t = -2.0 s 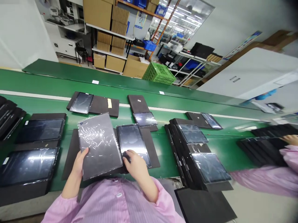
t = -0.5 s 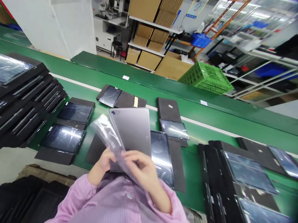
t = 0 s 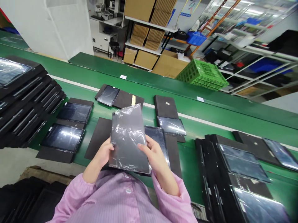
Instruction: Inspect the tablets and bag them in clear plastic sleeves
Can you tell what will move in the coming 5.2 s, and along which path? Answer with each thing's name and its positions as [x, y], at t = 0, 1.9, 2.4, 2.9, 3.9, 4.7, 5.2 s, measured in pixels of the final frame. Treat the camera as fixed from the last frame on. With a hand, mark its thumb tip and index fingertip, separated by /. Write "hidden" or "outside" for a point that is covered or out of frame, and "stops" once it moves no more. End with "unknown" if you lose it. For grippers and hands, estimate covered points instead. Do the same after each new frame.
grey tablet in clear film: [129, 140] [142, 129] [242, 154] [235, 155] [248, 160] stops
grey tablet in clear film: [158, 142] [208, 178] outside outside [286, 208] stops
black foam tray: [133, 152] [172, 153] [292, 197] [272, 192] [264, 184] stops
clear plastic sleeve: [129, 138] [152, 132] [265, 161] [255, 161] hidden hidden hidden
clear plastic sleeve: hidden hidden hidden hidden [116, 144] [114, 174] [114, 149]
right hand: [137, 143]/[133, 135] [229, 197]/[217, 189] outside outside [126, 127]/[126, 125] [128, 192]/[130, 192] [139, 128]/[136, 124]

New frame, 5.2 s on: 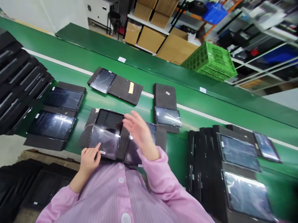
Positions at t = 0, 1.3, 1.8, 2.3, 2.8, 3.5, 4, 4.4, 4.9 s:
grey tablet in clear film: [106, 133] [106, 133] [106, 133] [106, 133] [105, 133] [120, 129] [145, 153] [165, 160] [167, 158]
grey tablet in clear film: [139, 146] [139, 146] [139, 146] [139, 146] [135, 140] [119, 130] [140, 154] [151, 154] [152, 152]
clear plastic sleeve: [105, 140] [110, 131] [110, 131] [110, 131] [107, 133] hidden hidden hidden hidden
clear plastic sleeve: [139, 146] [111, 164] [133, 141] [140, 142] [135, 140] [119, 129] hidden hidden hidden
left hand: [98, 151]/[101, 145] [125, 155]/[121, 138] [125, 154]/[117, 137] [103, 138]/[85, 129] [102, 137]/[91, 129] [112, 134]/[107, 131] [124, 150]/[118, 141] [157, 124]/[153, 129] [168, 120]/[166, 128]
right hand: [131, 120]/[129, 115] [113, 169]/[109, 163] [159, 141]/[158, 136] [153, 163]/[154, 164] [146, 156]/[142, 159] [132, 141]/[137, 144] [155, 168]/[154, 156] [159, 191]/[162, 159] [168, 171]/[165, 163]

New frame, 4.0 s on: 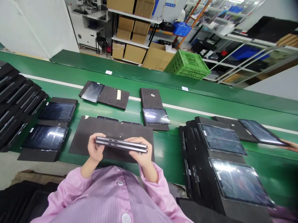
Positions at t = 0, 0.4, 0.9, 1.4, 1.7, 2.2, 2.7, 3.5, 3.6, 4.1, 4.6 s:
grey tablet in clear film: [122, 142] [132, 142] [135, 141] [138, 144] [137, 142] [137, 141] [141, 139] [147, 141] [147, 143] [147, 145] [155, 145]
grey tablet in clear film: [121, 147] [126, 142] [127, 141] [130, 145] [130, 144] [130, 141] [135, 140] [140, 142] [140, 143] [139, 145] [144, 144]
left hand: [105, 143]/[102, 138] [120, 114]/[125, 121] [130, 111]/[135, 119] [133, 114]/[138, 121] [133, 113]/[137, 121] [133, 111]/[137, 119] [136, 112]/[140, 116] [142, 117]/[144, 121] [142, 118]/[145, 122] [141, 116]/[142, 118] [152, 119]/[148, 121]
right hand: [127, 152]/[129, 144] [127, 167]/[133, 144] [137, 152]/[135, 147] [138, 152]/[138, 150] [138, 152]/[137, 150] [139, 150]/[139, 148] [143, 150]/[143, 145] [140, 160]/[147, 146] [141, 159]/[147, 146] [149, 147]/[144, 141] [155, 146]/[152, 145]

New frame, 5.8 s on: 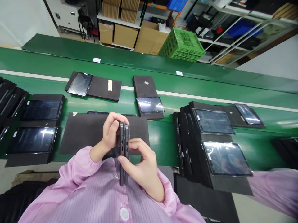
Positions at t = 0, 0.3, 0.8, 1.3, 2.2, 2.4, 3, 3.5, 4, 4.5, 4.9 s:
grey tablet in clear film: [127, 152] [123, 153] [125, 152] [115, 127] [118, 126] [118, 127] [121, 138] [124, 141] [119, 128] [120, 138] [125, 139]
grey tablet in clear film: [122, 152] [118, 152] [119, 150] [112, 128] [115, 127] [115, 128] [116, 138] [119, 141] [114, 129] [115, 139] [120, 139]
left hand: [117, 121]/[123, 124] [109, 119]/[122, 124] [111, 114]/[115, 116] [106, 89]/[112, 94] [113, 93]/[118, 96] [113, 94]/[118, 97] [112, 106]/[124, 107] [112, 117]/[122, 110] unknown
right hand: [118, 154]/[127, 151] [115, 154]/[125, 151] [121, 160]/[130, 156] [116, 158]/[124, 155] [122, 149]/[123, 144] [121, 150]/[122, 144] [116, 154]/[122, 149] [112, 155]/[117, 131] [115, 157]/[116, 133] [113, 153]/[116, 130] [110, 155]/[119, 128]

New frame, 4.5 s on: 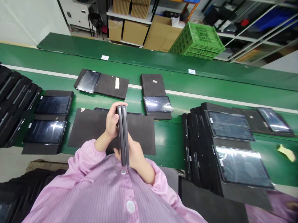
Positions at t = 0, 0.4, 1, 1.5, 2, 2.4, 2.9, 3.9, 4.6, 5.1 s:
grey tablet in clear film: [126, 136] [131, 136] [134, 133] [146, 127] [154, 131] [154, 130] [153, 130] [157, 122] [155, 127] [147, 127]
grey tablet in clear film: [121, 136] [126, 137] [128, 134] [138, 128] [142, 131] [142, 129] [142, 128] [145, 122] [144, 125] [139, 126]
left hand: [116, 115]/[127, 106] [121, 116]/[130, 107] [126, 112]/[131, 106] [137, 108]/[136, 104] [148, 110]/[143, 106] [152, 111]/[145, 108] [146, 109]/[142, 105] [147, 105]/[144, 102] [144, 106]/[142, 102] [141, 103]/[139, 101]
right hand: [118, 149]/[122, 127] [116, 151]/[125, 126] [122, 162]/[129, 128] [152, 147]/[142, 130] [157, 139]/[144, 131] [156, 137]/[142, 132] [156, 135]/[142, 130] [162, 131]/[148, 128] [158, 133]/[147, 129] [151, 137]/[143, 127]

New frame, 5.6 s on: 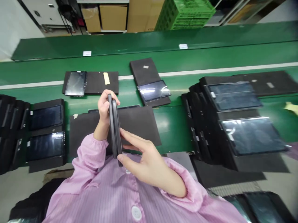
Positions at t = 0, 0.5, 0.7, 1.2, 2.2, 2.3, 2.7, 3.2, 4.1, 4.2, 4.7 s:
grey tablet in clear film: [117, 130] [113, 130] [127, 126] [137, 123] [139, 127] [141, 130] [126, 128] [123, 132] [127, 144] [127, 144] [126, 147]
grey tablet in clear film: [113, 127] [108, 127] [120, 125] [128, 124] [128, 128] [128, 131] [121, 130] [118, 134] [122, 144] [122, 145] [121, 148]
left hand: [109, 99]/[110, 98] [102, 101]/[105, 100] [112, 99]/[112, 98] [113, 97]/[120, 97] [108, 110]/[113, 103] [107, 109]/[112, 105] [104, 95]/[109, 89] unknown
right hand: [118, 154]/[115, 126] [118, 148]/[112, 127] [130, 139]/[123, 124] [142, 134]/[133, 124] [132, 149]/[126, 128] [136, 154]/[127, 130] unknown

